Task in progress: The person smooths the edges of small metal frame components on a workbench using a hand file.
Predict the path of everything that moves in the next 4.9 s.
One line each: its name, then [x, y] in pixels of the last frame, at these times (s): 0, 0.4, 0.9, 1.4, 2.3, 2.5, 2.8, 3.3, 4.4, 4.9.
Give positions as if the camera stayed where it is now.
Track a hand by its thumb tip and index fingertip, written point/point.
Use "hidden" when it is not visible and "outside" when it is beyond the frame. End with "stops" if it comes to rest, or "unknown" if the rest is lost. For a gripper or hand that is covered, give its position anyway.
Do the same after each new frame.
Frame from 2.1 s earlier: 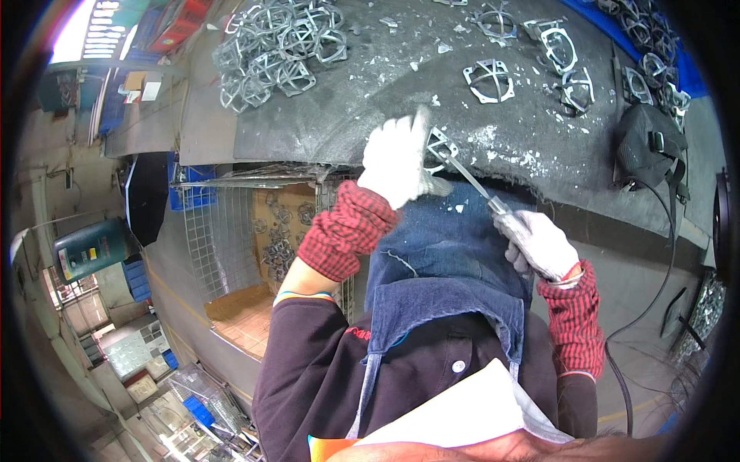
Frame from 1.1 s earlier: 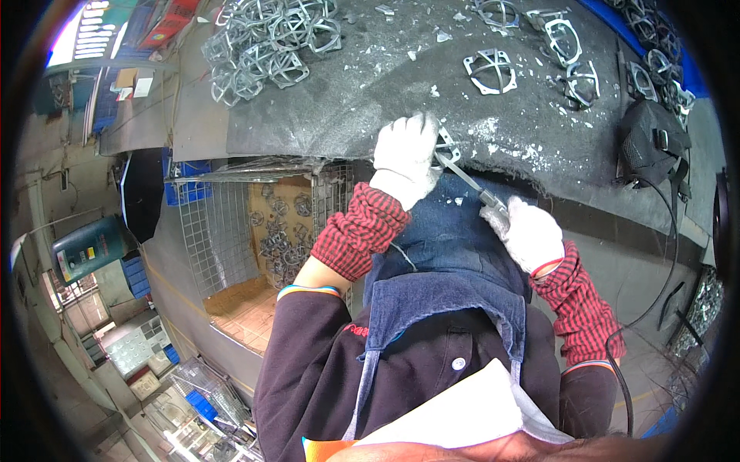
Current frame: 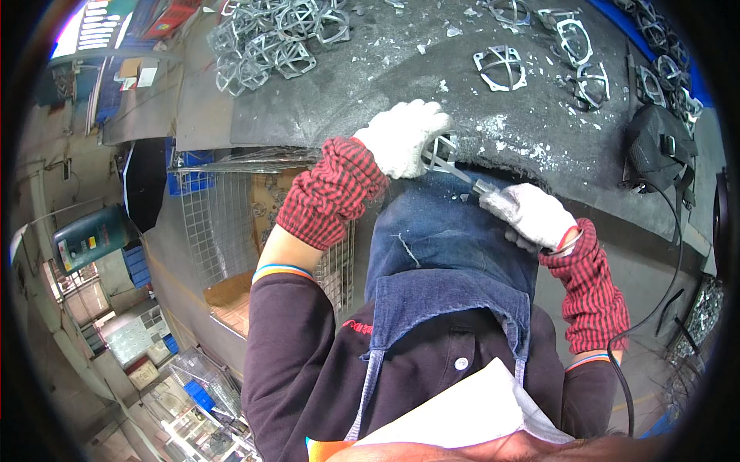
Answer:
metal hand file: [472, 182] [492, 156] [492, 174] [508, 167] [497, 184] [503, 178] [484, 171] hidden [463, 201] [486, 183]
small silver metal frame: [436, 154] [443, 139] [446, 149] hidden hidden hidden hidden hidden [422, 140] [393, 151]
left hand: [421, 153]/[444, 127] [421, 152]/[450, 112] [429, 154]/[454, 124] [460, 142]/[457, 137] [450, 157]/[456, 149] [467, 154]/[462, 148] [462, 153]/[464, 144] [457, 148]/[462, 133] [380, 112]/[430, 115] [354, 131]/[395, 121]
right hand: [483, 200]/[506, 225] [498, 184]/[532, 183] [505, 194]/[521, 219] [521, 183]/[546, 178] [505, 210]/[537, 202] [512, 205]/[544, 190] [507, 189]/[514, 209] [497, 196]/[516, 196] [477, 241]/[491, 224] [495, 222]/[500, 216]

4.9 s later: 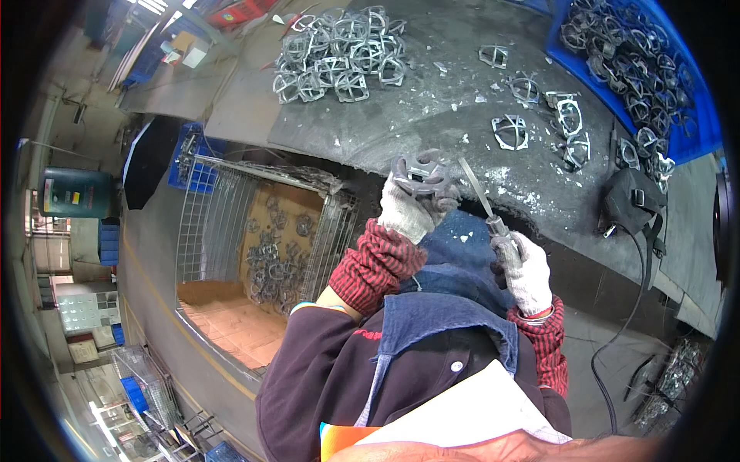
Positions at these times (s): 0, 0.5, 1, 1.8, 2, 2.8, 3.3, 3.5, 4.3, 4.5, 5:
metal hand file: [489, 214] [496, 203] [492, 205] [483, 224] [479, 221] [516, 213] [537, 195] [537, 199] [504, 189] [520, 190] [500, 212]
small silver metal frame: [421, 177] [447, 157] [425, 168] [427, 202] [405, 216] [312, 15] hidden hidden hidden hidden hidden
small silver metal frame: [510, 132] [510, 132] [510, 132] [510, 132] [510, 132] [510, 132] [510, 132] [511, 140] [490, 156] [479, 168] [469, 168]
left hand: [393, 154]/[429, 153] [414, 160]/[447, 151] [417, 164]/[441, 165] [428, 185]/[454, 171] [408, 210]/[427, 194] [335, 25]/[341, 6] [487, 90]/[477, 59] [513, 145]/[507, 128] [487, 166]/[478, 140] [476, 166]/[491, 147] [466, 193]/[471, 147]
right hand: [494, 244]/[496, 244] [496, 233]/[496, 232] [496, 234]/[495, 232] [494, 245]/[487, 246] [486, 245]/[483, 251] [520, 235]/[513, 244] [534, 216]/[532, 221] [537, 226]/[529, 230] [505, 209]/[521, 217] [517, 209]/[530, 219] [505, 233]/[520, 241]

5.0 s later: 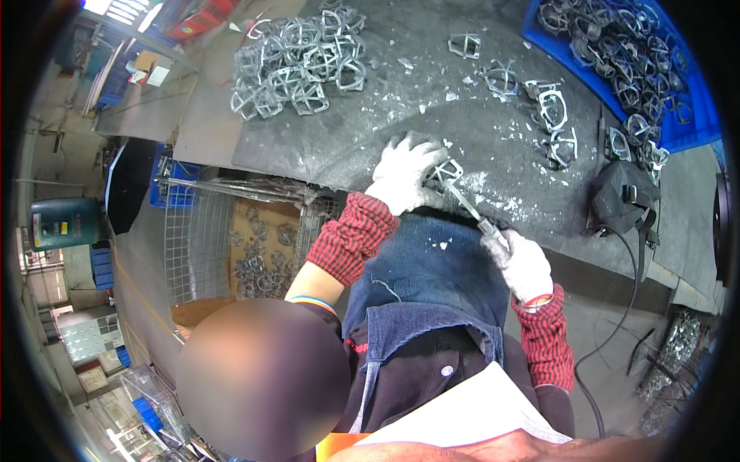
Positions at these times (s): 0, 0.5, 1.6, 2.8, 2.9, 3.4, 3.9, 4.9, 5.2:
metal hand file: [479, 219] [478, 211] [472, 225] [480, 234] [502, 240] [474, 245] [488, 262] [473, 252] [477, 249]
small silver metal frame: [443, 174] [448, 179] hidden [452, 198] [460, 193] [464, 194] [456, 205] stops
left hand: [442, 201]/[444, 151] [440, 194]/[451, 165] [440, 191]/[455, 170] [452, 218]/[454, 168] [459, 216]/[445, 174] [447, 200]/[442, 168] [449, 222]/[448, 175] stops
right hand: [485, 244]/[503, 248] [485, 234]/[509, 237] [486, 239]/[478, 272] [482, 265]/[503, 261] [500, 267]/[519, 264] [477, 268]/[498, 272] [494, 282]/[497, 295] [476, 264]/[479, 287] [476, 268]/[497, 274]

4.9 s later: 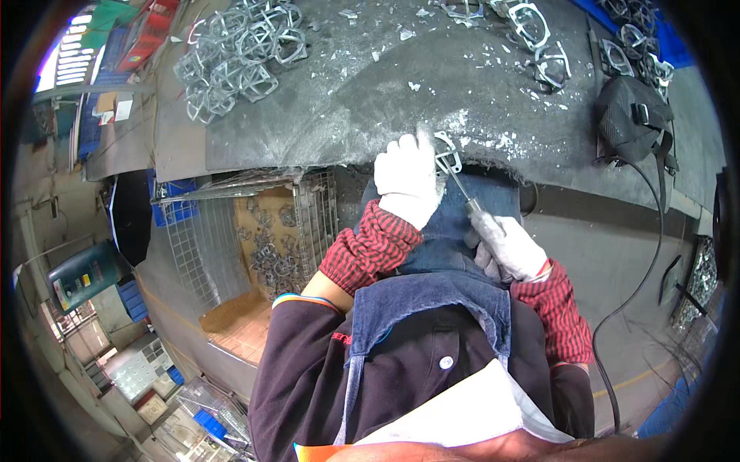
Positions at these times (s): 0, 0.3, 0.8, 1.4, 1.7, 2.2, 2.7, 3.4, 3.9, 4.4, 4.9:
metal hand file: [471, 202] [477, 197] [475, 203] [470, 203] [476, 192] [473, 183] [489, 141] [469, 189] [468, 170] [466, 191] [447, 193]
small silver metal frame: [442, 155] [439, 156] [439, 153] [435, 151] [429, 155] [427, 156] [428, 156] [429, 157] [430, 155] [400, 124] [409, 139]
left hand: [438, 178]/[419, 126] [435, 176]/[420, 126] [436, 172]/[417, 124] [435, 166]/[408, 119] [417, 161]/[423, 121] [413, 148]/[424, 122] [422, 127]/[427, 125] [419, 146]/[424, 130] [412, 152]/[427, 121] [387, 160]/[394, 87] [413, 165]/[389, 112]
right hand: [476, 215]/[485, 241] [478, 219]/[504, 221] [480, 217]/[483, 245] [479, 212]/[477, 254] [484, 216]/[511, 223] [482, 195]/[508, 228] [504, 164]/[535, 153] [481, 202]/[495, 232] [485, 199]/[516, 194] [478, 213]/[480, 231] [451, 208]/[462, 234]

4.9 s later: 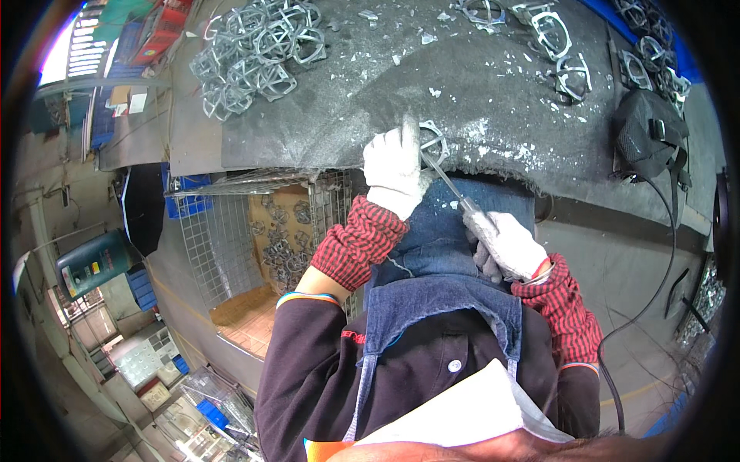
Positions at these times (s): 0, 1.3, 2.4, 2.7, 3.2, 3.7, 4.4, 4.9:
metal hand file: [464, 201] [469, 198] [504, 173] [479, 209] [471, 215] [495, 211] [473, 202] [480, 185]
small silver metal frame: [428, 144] [434, 156] [448, 153] [439, 170] [440, 169] [420, 134] [435, 147] [434, 163]
left hand: [430, 170]/[409, 116] [427, 171]/[420, 125] [427, 144]/[434, 134] [430, 162]/[436, 146] [423, 169]/[431, 145] [400, 150]/[434, 92] [429, 165]/[416, 120] [421, 167]/[431, 128]
right hand: [467, 216]/[476, 242] [474, 221]/[502, 225] [513, 196]/[541, 190] [484, 222]/[494, 259] [477, 236]/[502, 241] [502, 231]/[501, 245] [477, 224]/[490, 241] [490, 208]/[520, 203]

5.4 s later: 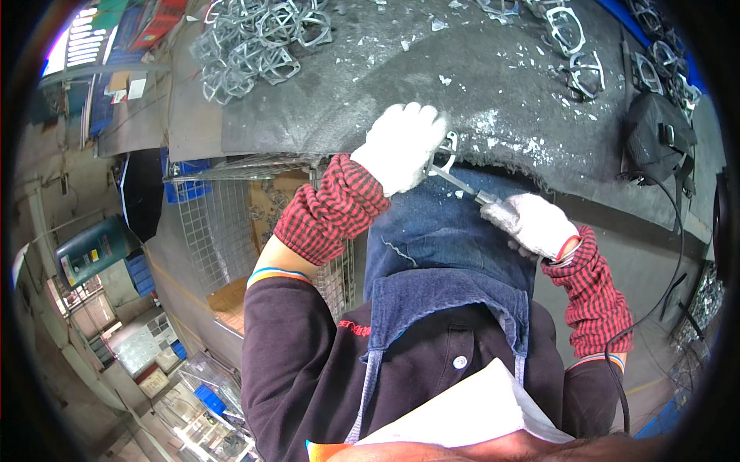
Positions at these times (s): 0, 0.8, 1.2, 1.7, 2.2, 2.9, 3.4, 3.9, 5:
metal hand file: [475, 193] [508, 165] [515, 145] [509, 156] [475, 207] [503, 211] [474, 187] [482, 174] [483, 181]
small silver metal frame: [441, 154] [447, 147] [453, 150] [445, 148] [447, 160] [437, 157] [437, 156] [432, 144] [444, 138]
left hand: [428, 148]/[438, 126] [436, 133]/[450, 111] [437, 129]/[445, 114] [433, 134]/[445, 118] [437, 162]/[441, 137] [428, 156]/[442, 125] [423, 151]/[440, 124] [420, 148]/[425, 81] [428, 156]/[431, 110]
right hand: [485, 212]/[506, 233] [520, 192]/[553, 185] [528, 170]/[563, 162] [517, 174]/[551, 167] [482, 226]/[501, 244] [510, 234]/[527, 241] [489, 206]/[504, 235] [493, 192]/[512, 219] [492, 205]/[523, 202]

